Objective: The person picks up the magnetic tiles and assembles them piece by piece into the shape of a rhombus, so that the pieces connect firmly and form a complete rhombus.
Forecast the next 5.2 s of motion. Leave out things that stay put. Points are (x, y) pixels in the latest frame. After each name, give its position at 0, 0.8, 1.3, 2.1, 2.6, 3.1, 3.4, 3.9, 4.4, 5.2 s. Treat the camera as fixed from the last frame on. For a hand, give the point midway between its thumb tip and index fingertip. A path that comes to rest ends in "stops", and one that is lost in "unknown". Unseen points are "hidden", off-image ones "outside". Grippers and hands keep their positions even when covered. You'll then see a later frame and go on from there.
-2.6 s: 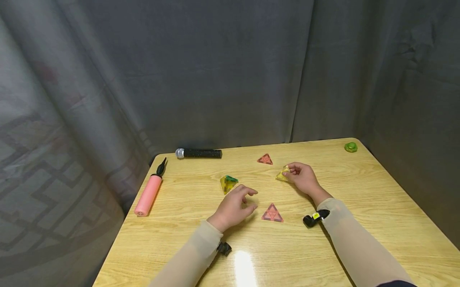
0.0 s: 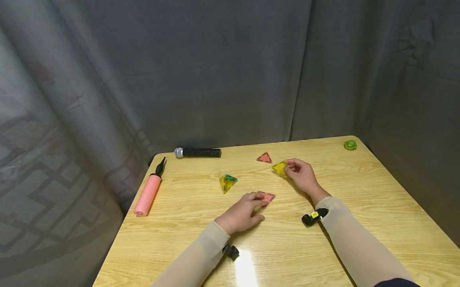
yellow triangular magnetic tile: (280, 168) (272, 171) (265, 174) (262, 180) stops
right hand: (288, 166) (280, 170) (273, 174) (269, 178) (268, 180) (268, 183) (268, 183) (268, 183) (276, 172) (281, 159)

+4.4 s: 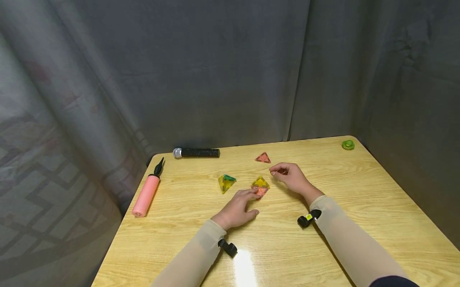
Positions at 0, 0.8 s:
right hand: (275, 172) (279, 159)

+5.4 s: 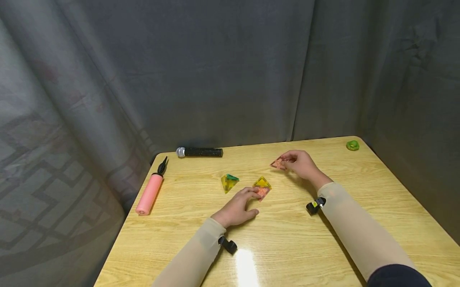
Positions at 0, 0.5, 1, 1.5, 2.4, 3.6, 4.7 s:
pink triangular magnetic tile: (278, 164) (282, 166) (281, 166) (278, 170) (275, 178) (269, 188) (267, 191)
right hand: (286, 161) (290, 165) (290, 164) (287, 167) (283, 174) (275, 184) (272, 188)

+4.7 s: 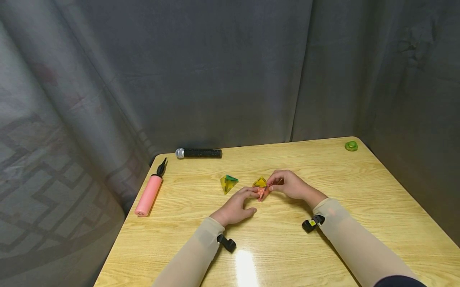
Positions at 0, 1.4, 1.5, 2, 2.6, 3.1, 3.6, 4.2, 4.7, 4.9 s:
pink triangular magnetic tile: (260, 193) (260, 194) (260, 194) (262, 196) (262, 196) (264, 192) (267, 190) stops
yellow triangular magnetic tile: (259, 183) (259, 183) (259, 184) (259, 185) (260, 185) (263, 182) (267, 179) stops
pink triangular magnetic tile: (266, 192) (264, 192) (264, 192) (265, 191) (265, 190) (267, 188) (271, 186) stops
left hand: (261, 204) (262, 204) (262, 204) (262, 205) (262, 203) (258, 196) (243, 179) (229, 177) (228, 181) (229, 181)

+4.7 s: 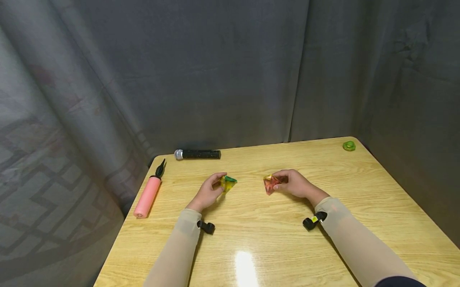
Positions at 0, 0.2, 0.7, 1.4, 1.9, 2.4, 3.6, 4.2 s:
pink triangular magnetic tile: (268, 187) (268, 187) (268, 187) (266, 190) (263, 193) (261, 195) stops
yellow triangular magnetic tile: (268, 178) (268, 178) (268, 178) (265, 181) (262, 183) (261, 185) stops
pink triangular magnetic tile: (272, 184) (272, 184) (272, 184) (269, 186) (266, 189) (265, 191) stops
green and yellow magnetic tile pyramid: (229, 183) (229, 183) (229, 186) (236, 191) (240, 193) (245, 193) (249, 194) (249, 193)
left hand: (227, 182) (227, 182) (231, 186) (237, 192) (241, 193) (246, 194) stops
right hand: (276, 183) (276, 183) (276, 183) (274, 187) (272, 190) stops

